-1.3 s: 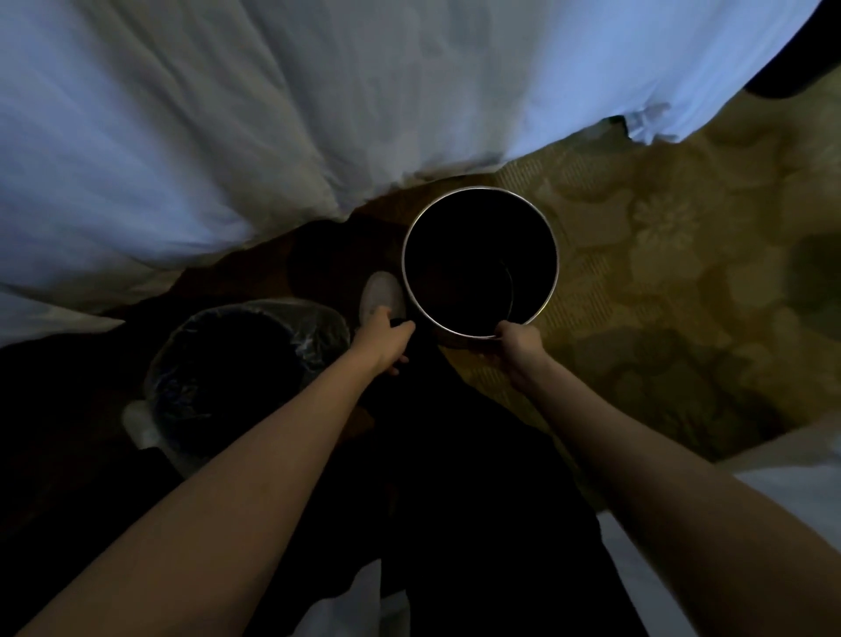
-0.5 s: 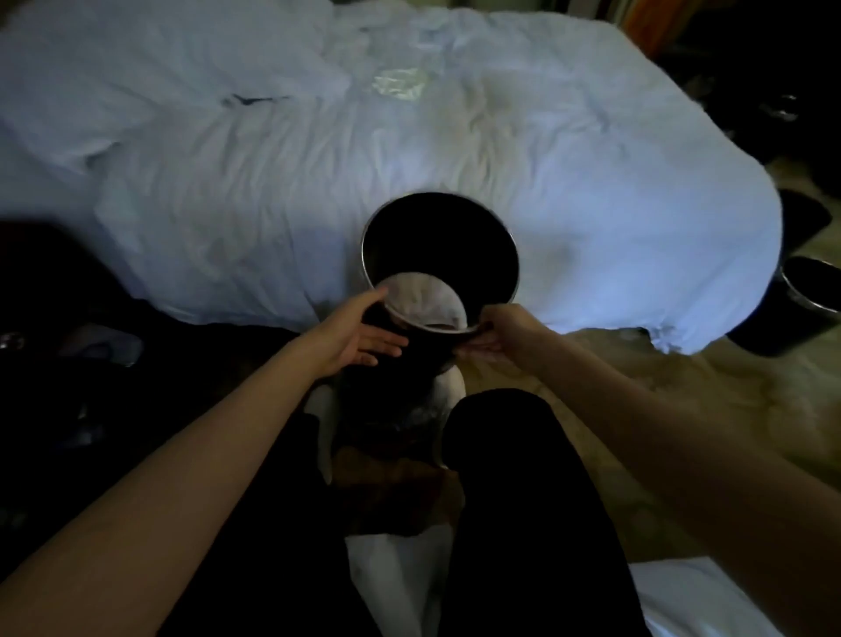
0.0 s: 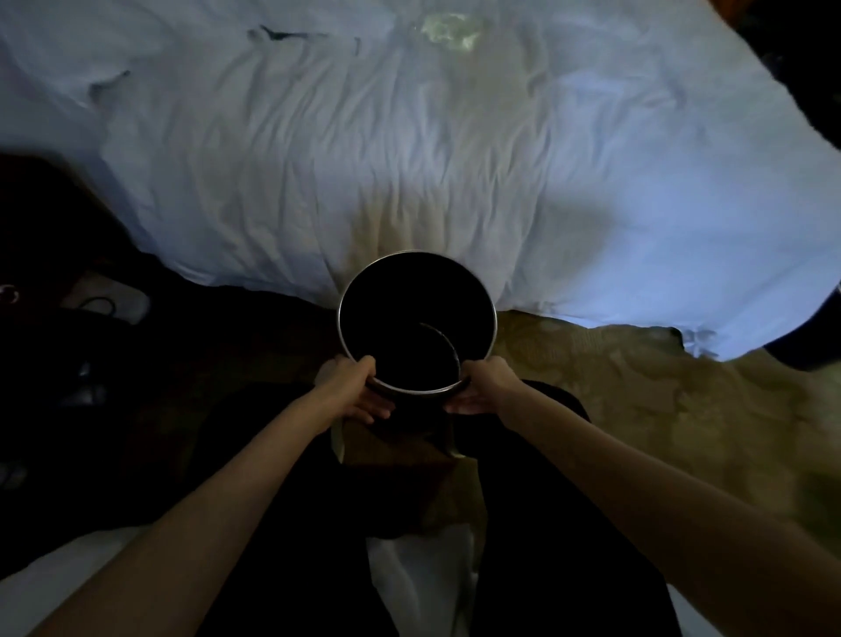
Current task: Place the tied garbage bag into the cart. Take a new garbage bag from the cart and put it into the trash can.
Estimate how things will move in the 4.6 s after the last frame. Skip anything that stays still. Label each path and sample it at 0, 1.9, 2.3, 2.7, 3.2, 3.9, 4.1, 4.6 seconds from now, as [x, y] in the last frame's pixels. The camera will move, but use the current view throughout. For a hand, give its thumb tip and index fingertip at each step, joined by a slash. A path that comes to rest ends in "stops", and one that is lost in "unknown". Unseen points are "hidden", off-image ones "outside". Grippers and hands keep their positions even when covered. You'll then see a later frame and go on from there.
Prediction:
black bin sleeve with silver rim: [417, 328] [434, 363] [421, 381] [412, 379] [412, 379] [412, 379] hidden hidden
left hand: [372, 372]/[378, 379] [382, 383]/[381, 387] [376, 406]/[378, 405] [382, 367]/[372, 350] [506, 308]/[480, 261] outside outside unknown

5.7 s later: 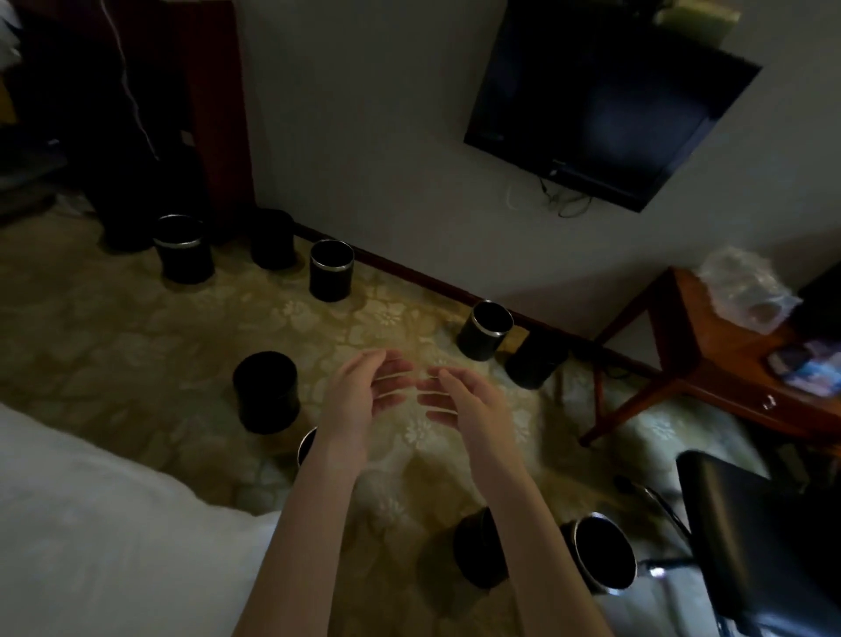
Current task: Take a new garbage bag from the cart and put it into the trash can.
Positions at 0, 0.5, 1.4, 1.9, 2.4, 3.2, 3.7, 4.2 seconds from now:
left hand: [379, 351]/[402, 353] [236, 261]/[259, 258] [219, 144]/[232, 139] [83, 90]/[100, 87] outside outside outside outside
right hand: [443, 370]/[427, 371] [323, 247]/[308, 250] [270, 127]/[260, 131] [150, 89]/[140, 96] [21, 34]/[7, 36] outside outside outside

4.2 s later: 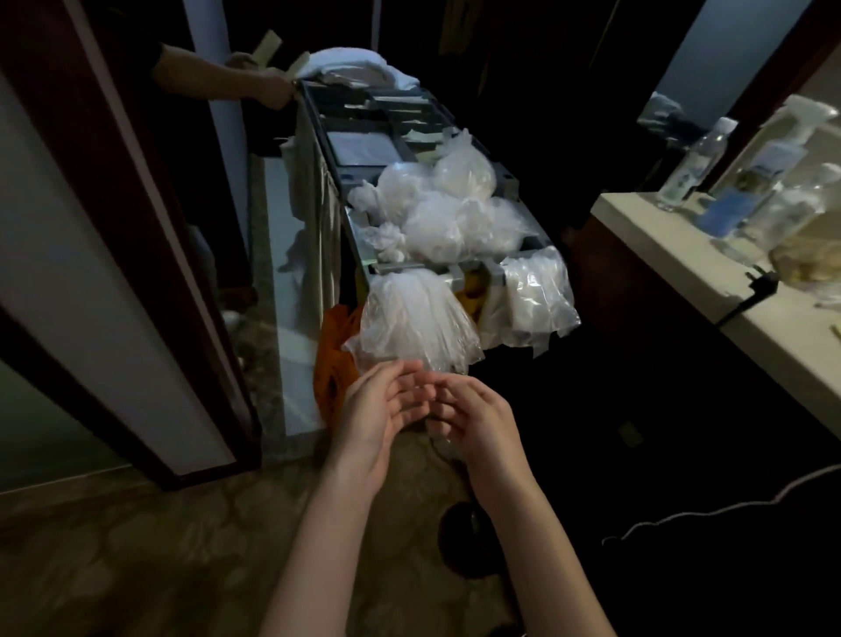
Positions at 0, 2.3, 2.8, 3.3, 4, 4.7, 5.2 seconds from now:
clear plastic garbage bag: hidden [235, 355] outside hidden outside outside hidden
right hand: [442, 383]/[426, 386] outside unknown

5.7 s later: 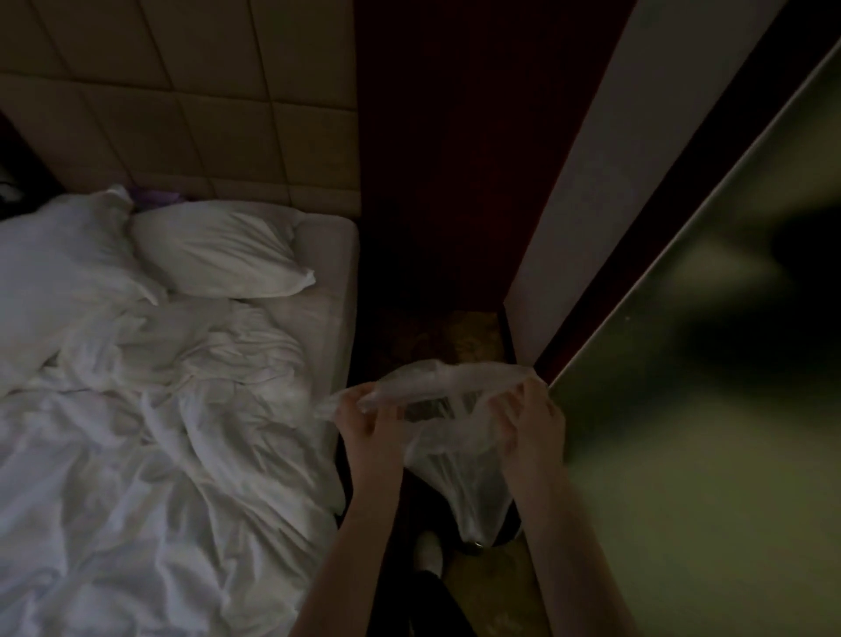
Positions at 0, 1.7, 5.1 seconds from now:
clear plastic garbage bag: [449, 433] [480, 294] [437, 402]
left hand: [385, 394]/[381, 391] [450, 278]/[459, 277] [424, 381]/[425, 386]
right hand: [521, 385]/[505, 381] [499, 316]/[519, 321] [443, 394]/[448, 398]

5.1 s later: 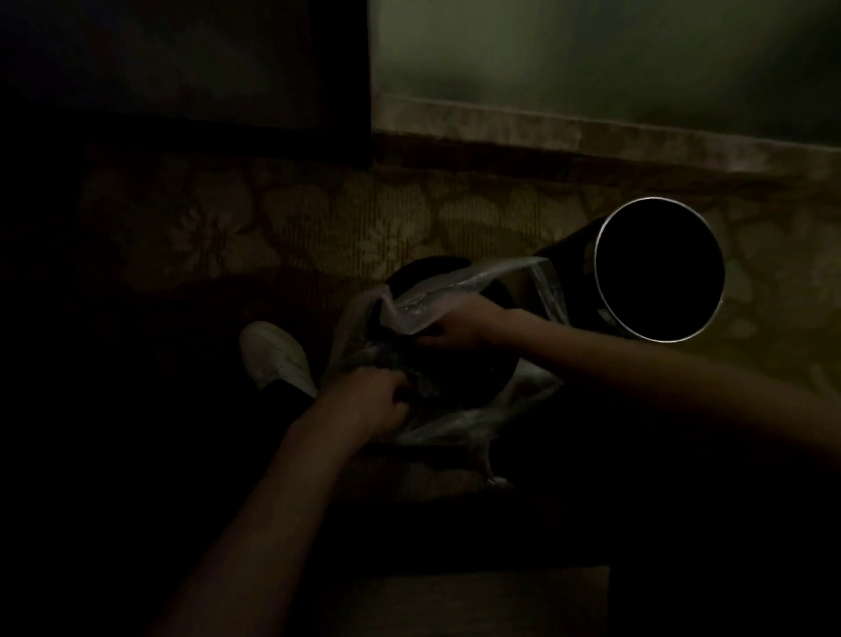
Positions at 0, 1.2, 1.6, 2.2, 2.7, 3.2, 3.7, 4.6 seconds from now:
clear plastic garbage bag: [440, 355] [439, 335] [434, 333] [449, 330] [461, 318] stops
black bin sleeve with silver rim: [641, 272] [641, 272] [641, 272] [641, 272] [641, 272] [610, 275] [608, 274] [763, 212]
left hand: [407, 403]/[406, 391] [383, 405]/[367, 395] [394, 307]/[383, 310] [385, 313]/[367, 295] [572, 281]/[542, 259] [615, 293]/[579, 286] [603, 291]/[589, 289] outside/[806, 327]
right hand: [422, 337]/[418, 321] [511, 273]/[508, 297] [457, 297]/[459, 290] [447, 337]/[447, 325] [610, 265]/[603, 280] [651, 335]/[625, 341] [660, 327]/[642, 328] outside

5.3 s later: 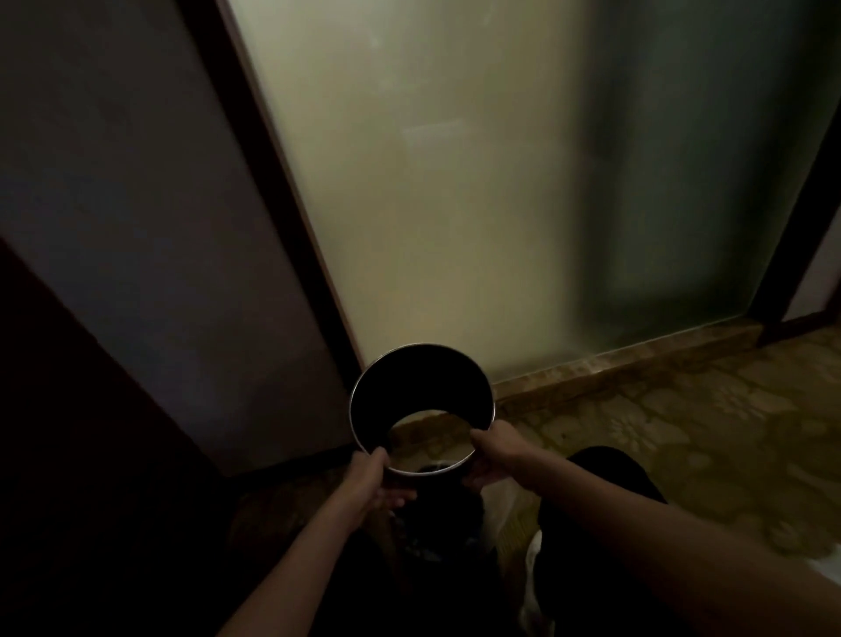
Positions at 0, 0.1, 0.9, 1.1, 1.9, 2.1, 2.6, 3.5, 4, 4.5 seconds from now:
clear plastic garbage bag: [443, 519] [443, 519] [443, 519] [443, 519] hidden hidden hidden [422, 547] [424, 552] [426, 556]
black bin sleeve with silver rim: [422, 415] [416, 416] [429, 459] [430, 462] [424, 468] [425, 472] [434, 481] [443, 517] [440, 494] [443, 519]
left hand: [387, 463]/[390, 463] [378, 468]/[385, 468] [395, 497]/[405, 501] [396, 498]/[402, 495] [391, 505]/[396, 501] [393, 507]/[395, 502] [398, 511]/[394, 508] [414, 558]/[409, 558] [407, 540]/[404, 533] [412, 561]/[409, 560]
right hand: [473, 438]/[474, 447] [465, 440]/[466, 446] [470, 477]/[472, 489] [462, 472]/[469, 485] [463, 486]/[460, 493] [466, 491]/[463, 502] [456, 508]/[478, 497] [420, 547]/[436, 525] unknown

